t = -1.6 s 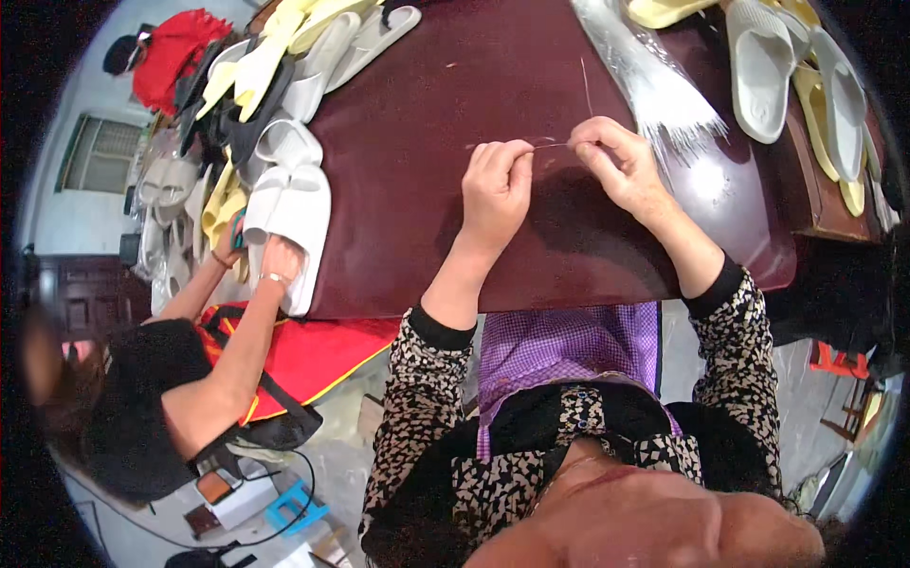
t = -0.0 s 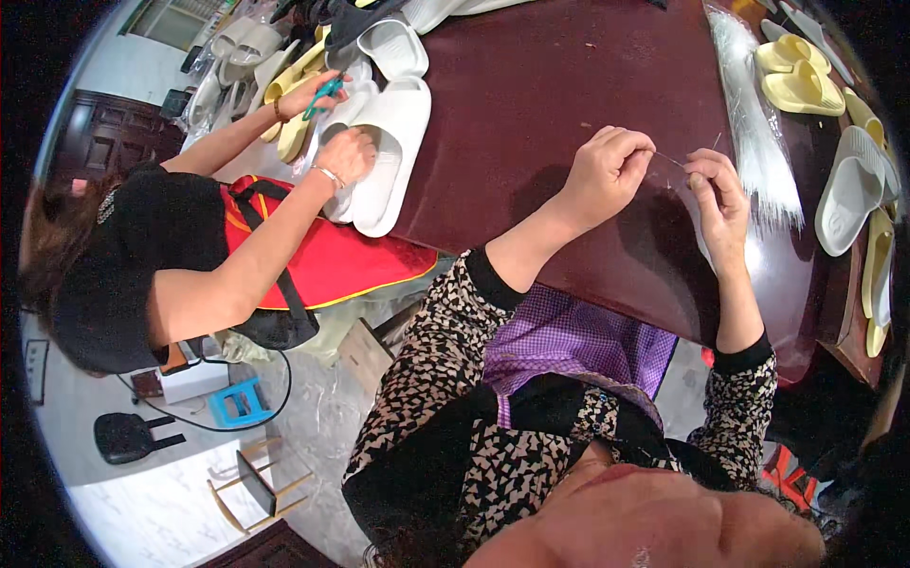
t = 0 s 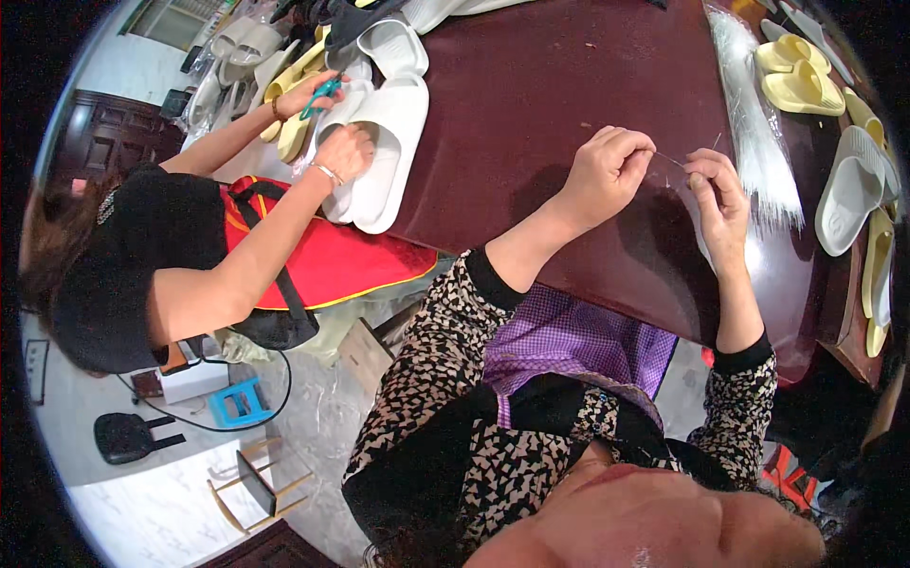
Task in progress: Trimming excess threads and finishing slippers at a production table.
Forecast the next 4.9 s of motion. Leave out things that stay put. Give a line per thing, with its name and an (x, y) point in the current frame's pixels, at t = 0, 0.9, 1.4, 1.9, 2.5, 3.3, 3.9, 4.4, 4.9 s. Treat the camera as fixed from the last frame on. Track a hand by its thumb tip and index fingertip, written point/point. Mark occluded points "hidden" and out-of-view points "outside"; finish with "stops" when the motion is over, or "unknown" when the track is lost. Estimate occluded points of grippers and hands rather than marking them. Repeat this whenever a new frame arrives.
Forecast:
clear plastic loop fastener: (674, 162) (673, 148) (673, 161) (646, 141) (642, 123) (653, 140) (646, 135) (636, 135) (633, 139)
clear plastic loop fastener: hidden hidden hidden hidden hidden (711, 146) (686, 140) (689, 137) (693, 136)
left hand: (647, 154)/(647, 152) (653, 163)/(647, 162) (649, 158)/(654, 151) (656, 187)/(661, 179) (626, 145)/(628, 147) (656, 186)/(657, 183) (657, 201)/(655, 194) (649, 188)/(648, 183) (657, 209)/(659, 204)
right hand: (696, 177)/(690, 171) (696, 172)/(689, 167) (693, 173)/(689, 166) (684, 183)/(678, 173) (710, 170)/(709, 152) (703, 164)/(688, 174) stops

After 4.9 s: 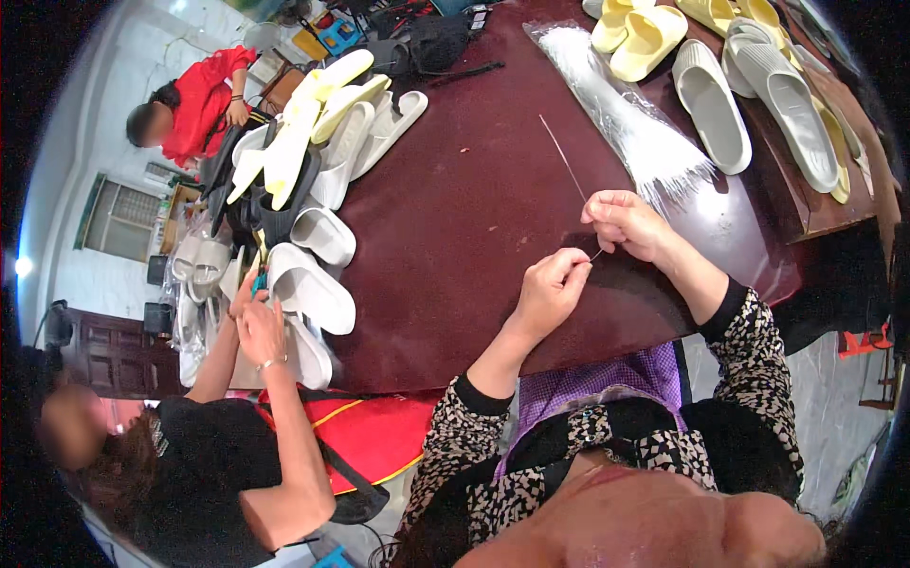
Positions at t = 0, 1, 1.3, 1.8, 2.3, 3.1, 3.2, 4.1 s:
clear plastic loop fastener: (535, 221) (535, 228) (538, 232) (542, 237) (530, 237) (553, 232) (557, 231) hidden
left hand: (583, 263)/(582, 258) (568, 252)/(570, 247) (575, 258)/(574, 254) (578, 255)/(578, 253) (577, 254)/(576, 251) (575, 258)/(573, 254) (575, 258)/(573, 254) (546, 304)/(544, 285)

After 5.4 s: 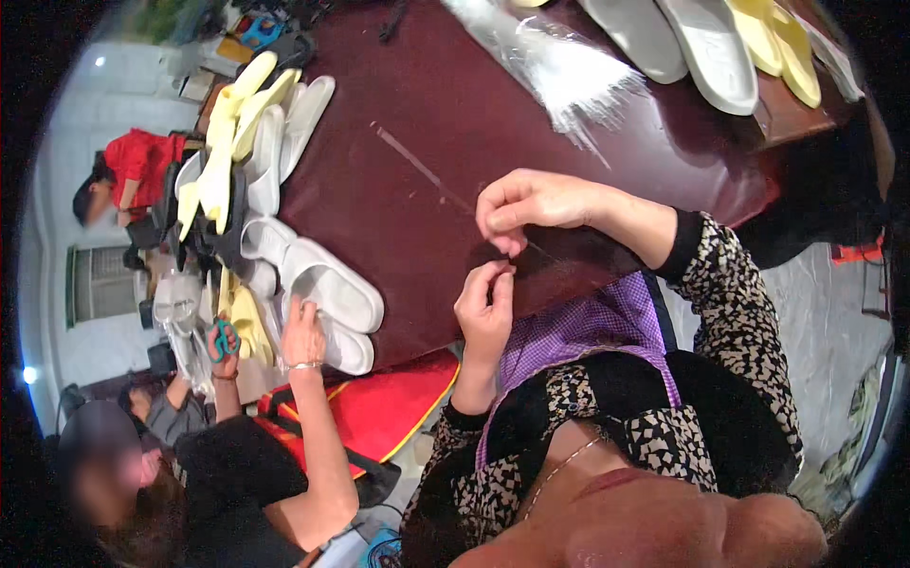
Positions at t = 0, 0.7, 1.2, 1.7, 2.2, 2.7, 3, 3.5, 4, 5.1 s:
clear plastic loop fastener: (464, 204) (486, 161) (487, 152) (493, 223) (463, 238) hidden hidden hidden (504, 212) hidden
light gray slipper (left foot): (338, 345) (338, 345) (338, 345) (338, 345) (338, 345) (338, 345) (399, 149) (449, 204) (438, 219) (438, 219)
light gray slipper (right foot): (331, 284) (331, 284) (331, 284) (331, 284) (331, 284) (331, 284) (460, 168) (502, 173) (491, 189) (491, 189)
left hand: (502, 276)/(497, 263) (475, 285)/(469, 279) (476, 280)/(472, 274) (491, 231)/(490, 224) (414, 238)/(415, 234) (287, 198)/(288, 193) (407, 171)/(407, 168) (465, 188)/(465, 188) (498, 219)/(497, 217) (486, 277)/(482, 279)
right hand: (492, 229)/(498, 240) (497, 173)/(503, 187) (498, 160)/(502, 174) (501, 239)/(512, 245) (497, 230)/(504, 240) (509, 156)/(501, 154) (502, 159)/(494, 146) (531, 116)/(522, 99) (520, 202)/(506, 194) (521, 180)/(508, 171)

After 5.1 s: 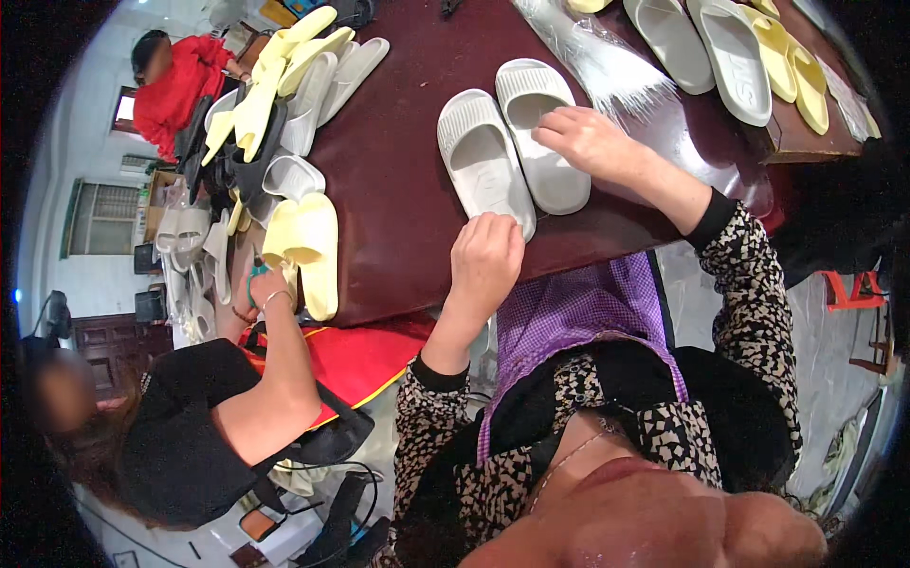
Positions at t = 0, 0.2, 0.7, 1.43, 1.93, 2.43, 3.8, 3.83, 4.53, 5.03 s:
clear plastic loop fastener: hidden hidden (550, 78) hidden hidden (477, 47) (469, 127) (469, 128) (478, 135) (459, 120)
light gray slipper (left foot): (485, 163) (485, 163) (485, 163) (485, 163) (500, 178) (483, 152) (500, 210) stops
light gray slipper (right foot): (543, 136) (543, 136) (543, 136) (543, 136) (543, 136) (543, 136) (557, 181) (557, 182) (548, 177) (548, 177)
left hand: (515, 229)/(511, 230) (517, 224)/(512, 225) (505, 157)/(498, 162) (506, 152)/(505, 148) (517, 158)/(518, 155) (494, 133)/(488, 119) (458, 131)/(462, 130) (459, 131)/(463, 130) (471, 137)/(473, 132) (434, 130)/(435, 123)
right hand: (559, 147)/(549, 137) (552, 146)/(545, 139) (576, 93)/(557, 76) (517, 54)/(512, 46) (480, 100)/(476, 100) (479, 58)/(475, 58) (482, 128)/(480, 128) (482, 128)/(479, 129) (483, 130)/(481, 131) (534, 130)/(517, 117)

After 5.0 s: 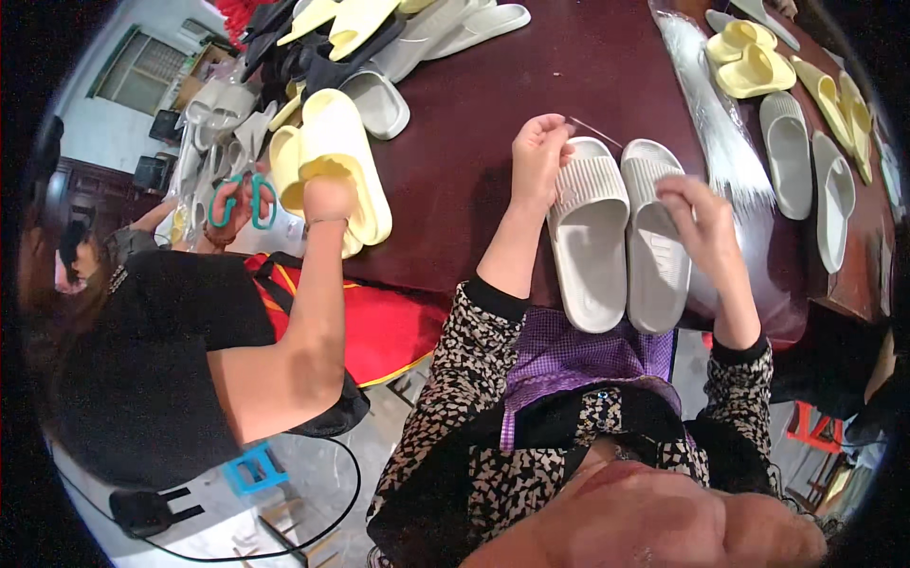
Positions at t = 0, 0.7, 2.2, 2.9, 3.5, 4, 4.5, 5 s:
clear plastic loop fastener: (597, 133) (675, 99) hidden hidden hidden hidden hidden hidden
clear plastic loop fastener: hidden hidden (738, 232) (732, 237) (720, 220) (641, 279) (590, 279) (659, 246)
light gray slipper (left foot): (589, 231) (660, 209) hidden hidden hidden hidden hidden hidden
light gray slipper (right foot): (657, 234) (728, 184) hidden hidden hidden hidden hidden hidden
left hand: (568, 128)/(571, 122) (541, 126)/(536, 117) (594, 145)/(596, 145) (720, 223)/(728, 218) (699, 243)/(703, 244) (593, 294)/(601, 282) (571, 266)/(571, 252) (649, 233)/(649, 223)
right hand: (678, 196)/(670, 174) (699, 204)/(704, 196) (752, 233)/(756, 236) (740, 252)/(741, 259) (728, 159)/(730, 132) (728, 158)/(732, 131) (694, 196)/(691, 183) (667, 260)/(658, 257)

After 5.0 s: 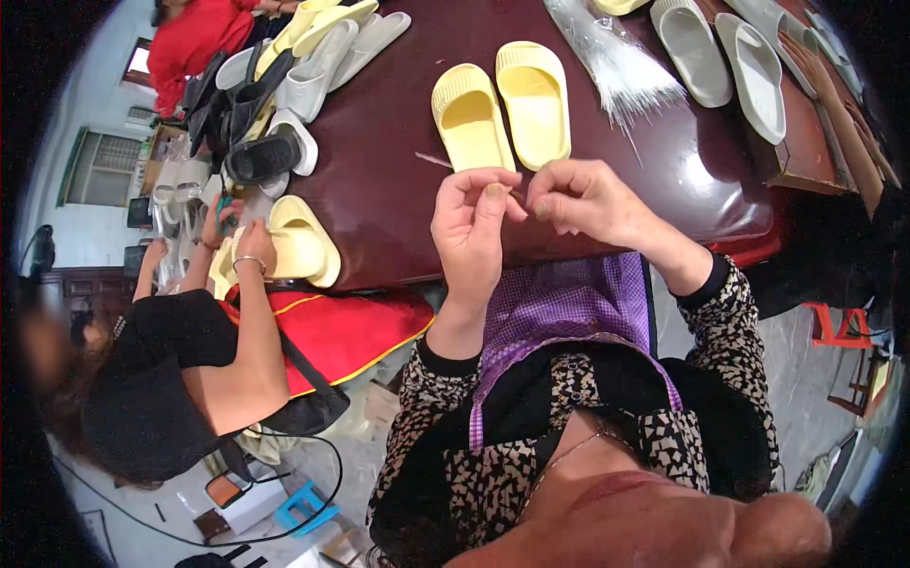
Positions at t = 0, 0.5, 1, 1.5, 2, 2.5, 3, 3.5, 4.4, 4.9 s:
clear plastic loop fastener: (519, 196) (574, 175) (579, 171) (554, 97) (589, 42) (586, 45) (518, 82) (525, 82) (536, 117) (537, 105)
yellow slipper (left foot): (472, 125) (472, 125) (472, 125) (472, 125) (472, 125) (472, 125) (561, 204) (570, 207) (508, 226) (515, 223)
yellow slipper (right foot): (533, 105) (533, 105) (533, 105) (533, 105) (533, 105) (533, 105) (533, 105) (533, 105) (589, 232) (592, 224)
left hand: (496, 187)/(497, 179) (543, 212)/(544, 207) (527, 207)/(524, 203) (521, 140)/(518, 138) (524, 119)/(521, 121) (556, 153)/(557, 150) (575, 163)/(577, 162) (586, 162)/(588, 160) (531, 127)/(534, 118) (535, 125)/(539, 122)
right hand: (537, 206)/(531, 207) (584, 112)/(581, 115) (604, 115)/(602, 113) (574, 91)/(574, 88) (594, 53)/(591, 46) (591, 55)/(586, 49) (542, 85)/(530, 77) (542, 84)/(535, 80) (544, 122)/(539, 122) (546, 115)/(542, 112)

